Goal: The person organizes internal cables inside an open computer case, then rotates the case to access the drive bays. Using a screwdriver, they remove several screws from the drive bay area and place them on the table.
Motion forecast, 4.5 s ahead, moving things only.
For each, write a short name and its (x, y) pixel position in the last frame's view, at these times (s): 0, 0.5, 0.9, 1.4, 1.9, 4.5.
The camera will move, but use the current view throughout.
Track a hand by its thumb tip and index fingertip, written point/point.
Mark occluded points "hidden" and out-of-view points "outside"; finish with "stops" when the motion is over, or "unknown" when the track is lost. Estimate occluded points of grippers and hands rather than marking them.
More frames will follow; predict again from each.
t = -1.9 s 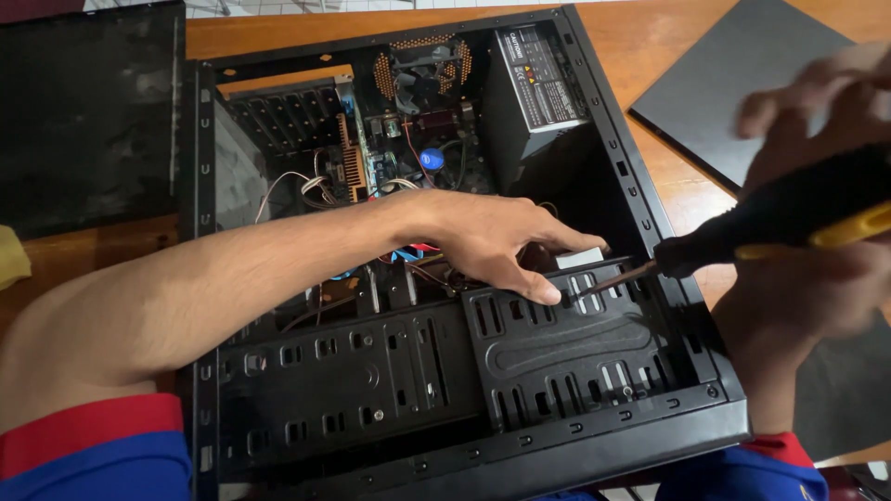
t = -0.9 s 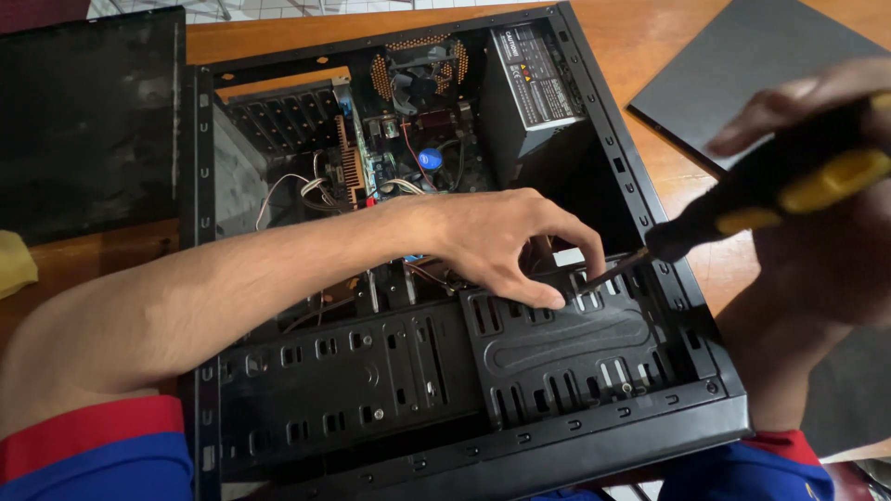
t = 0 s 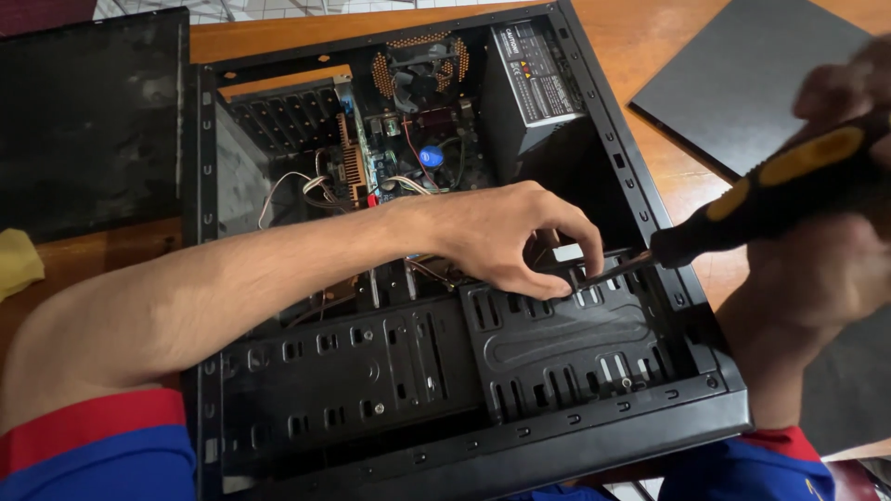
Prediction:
black and yellow screwdriver: (752, 206) (751, 197) (753, 202) (754, 210) (751, 213) (753, 229)
right hand: (848, 181)/(862, 168) (848, 136)/(811, 105) (856, 217)/(844, 149) (879, 208)/(841, 152) (848, 186)/(790, 155) (864, 225)/(792, 168)

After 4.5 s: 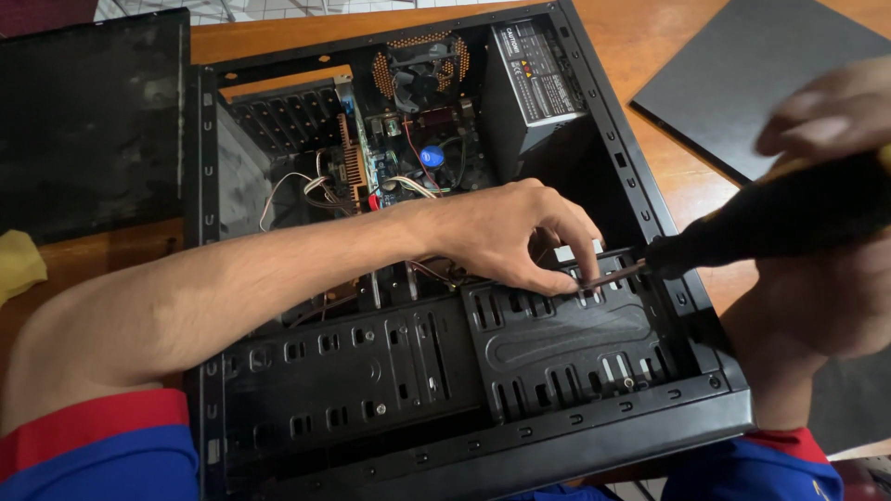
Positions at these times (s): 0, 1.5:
black and yellow screwdriver: (752, 225) (820, 324)
left hand: (576, 290)/(588, 289) (553, 204)/(542, 196)
right hand: (862, 221)/(791, 165) outside/(849, 240)

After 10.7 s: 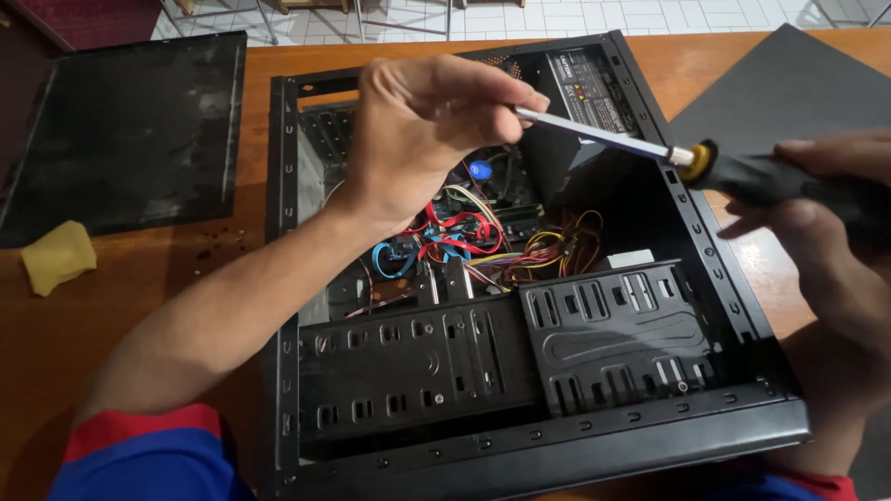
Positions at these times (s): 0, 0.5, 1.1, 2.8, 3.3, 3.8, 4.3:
black and yellow screwdriver: (717, 168) (713, 174) (697, 175) hidden hidden hidden (764, 232)
small dark screw: (512, 109) (506, 126) (501, 111) hidden hidden hidden (615, 298)
left hand: (522, 129)/(516, 102) (506, 140)/(510, 107) (506, 137)/(505, 100) (606, 271)/(672, 260) (601, 267)/(662, 255) (595, 268)/(656, 254) (604, 275)/(657, 255)
right hand: (789, 202)/(788, 149) (795, 213)/(792, 153) (759, 223)/(767, 155) unknown

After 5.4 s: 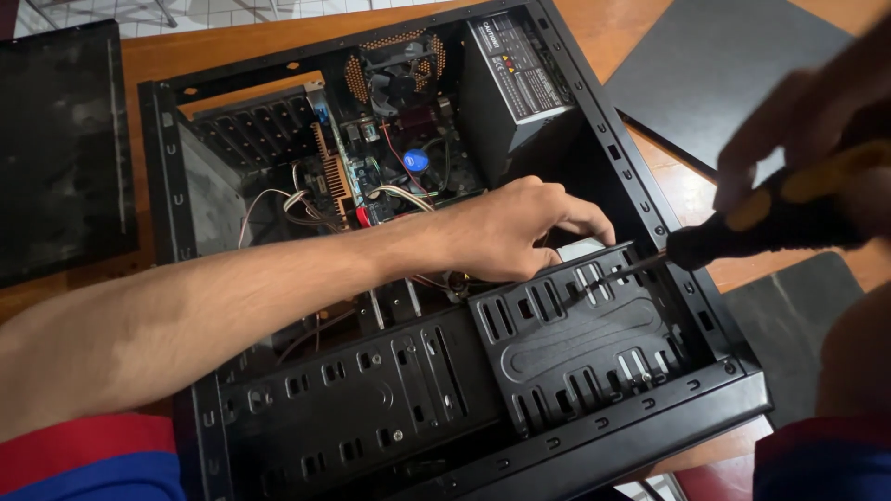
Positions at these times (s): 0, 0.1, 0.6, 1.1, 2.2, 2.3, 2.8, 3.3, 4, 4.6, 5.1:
black and yellow screwdriver: (731, 232) (732, 224) (724, 200) (723, 222) (727, 195) (727, 194) (734, 170) (736, 189) (724, 182) (740, 189) (782, 225)
right hand: (790, 171)/(739, 204) (781, 156)/(732, 196) (778, 149)/(807, 122) (764, 236)/(729, 152) (826, 165)/(777, 77) (867, 173)/(782, 66) (808, 189)/(769, 94) (717, 191)/(743, 98) (749, 183)/(749, 92) (769, 160)/(766, 96) (876, 293)/(820, 201)

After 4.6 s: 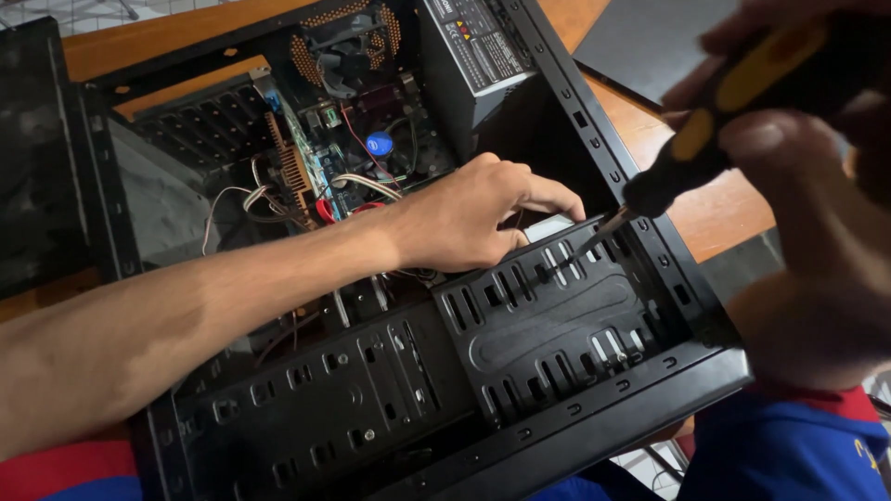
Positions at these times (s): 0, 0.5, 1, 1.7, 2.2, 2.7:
black and yellow screwdriver: (703, 139) (738, 175) (749, 90) (747, 119) (744, 147) (743, 144)
left hand: (521, 235)/(582, 222) (519, 237)/(587, 220) (516, 238)/(586, 217) (514, 236)/(585, 218) (526, 243)/(591, 219) (519, 240)/(604, 208)
right hand: (732, 102)/(727, 29) (839, 246)/(779, 143) (659, 125)/(663, 149) (804, 55)/(764, 113) outside/(855, 218) (853, 146)/(803, 60)

